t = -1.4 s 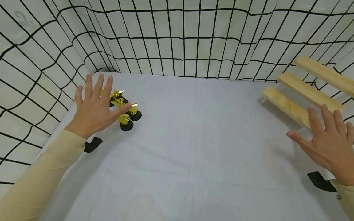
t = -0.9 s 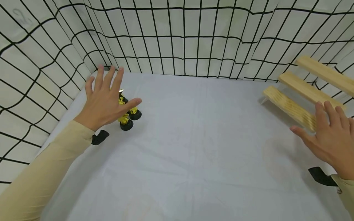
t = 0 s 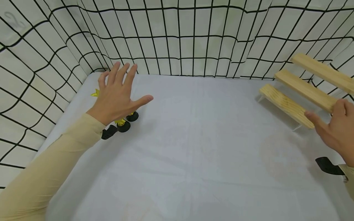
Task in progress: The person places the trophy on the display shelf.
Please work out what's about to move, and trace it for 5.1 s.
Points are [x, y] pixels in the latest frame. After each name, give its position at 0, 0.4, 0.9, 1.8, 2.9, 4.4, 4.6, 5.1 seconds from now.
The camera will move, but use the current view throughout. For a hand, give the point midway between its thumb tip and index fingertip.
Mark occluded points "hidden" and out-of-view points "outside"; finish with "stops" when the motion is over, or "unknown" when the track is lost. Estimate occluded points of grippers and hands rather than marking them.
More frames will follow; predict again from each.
three-tier wooden display shelf: [308, 91] [308, 91] [308, 91] [308, 90] [308, 90] [287, 99] [283, 100] [276, 102]
left hand: [137, 82] [144, 77] [152, 74] [168, 69] [192, 77] [229, 89] [232, 90] [239, 95]
right hand: [314, 107] [318, 100] [317, 101] [312, 108] [313, 107] [294, 114] [291, 115] [285, 116]

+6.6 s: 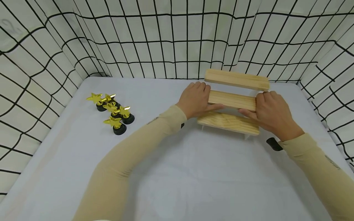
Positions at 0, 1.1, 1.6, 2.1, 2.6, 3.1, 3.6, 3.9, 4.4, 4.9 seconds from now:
three-tier wooden display shelf: [232, 101] [202, 96] [191, 95] [190, 94] [191, 96] stops
left hand: [206, 101] [177, 100] [167, 99] [166, 99] [167, 101] [168, 101] [159, 97] [147, 89] [121, 77] [91, 81]
right hand: [245, 111] [215, 103] [203, 101] [203, 101] [203, 103] stops

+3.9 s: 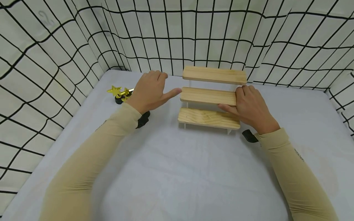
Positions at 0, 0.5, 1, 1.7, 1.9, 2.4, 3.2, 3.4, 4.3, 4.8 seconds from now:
left hand: [165, 86] [142, 73] [112, 75] [108, 84] [109, 86] [112, 91] [115, 97] stops

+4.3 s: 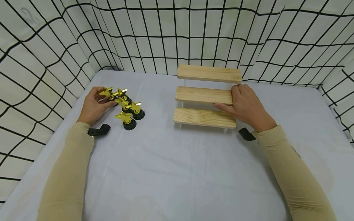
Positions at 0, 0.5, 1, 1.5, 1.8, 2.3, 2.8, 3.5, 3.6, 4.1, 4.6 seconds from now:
gold star trophy with black base: [110, 96] [109, 96] [109, 96] [107, 94] [104, 93] [102, 89] [108, 84] [123, 81] [126, 81] [140, 83] [154, 88]
left hand: [106, 97] [107, 97] [106, 96] [103, 95] [101, 93] [98, 89] [104, 84] [118, 83] [121, 83] [134, 85] [149, 89]

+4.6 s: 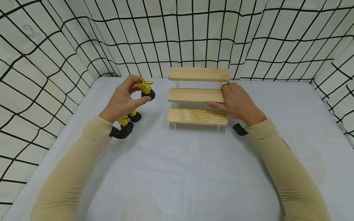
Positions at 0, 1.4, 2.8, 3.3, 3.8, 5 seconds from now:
gold star trophy with black base: [146, 90] [166, 102] [196, 110] [203, 112] [208, 113] [213, 112]
left hand: [142, 92] [161, 103] [192, 110] [198, 113] [204, 114] [206, 112]

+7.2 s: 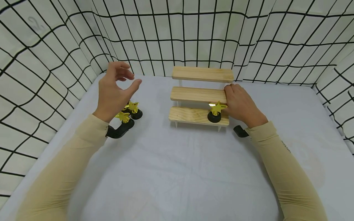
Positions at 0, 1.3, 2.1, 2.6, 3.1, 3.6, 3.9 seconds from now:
left hand: [128, 75] [105, 84] [108, 90] [111, 92] [112, 95] [114, 98] [115, 99]

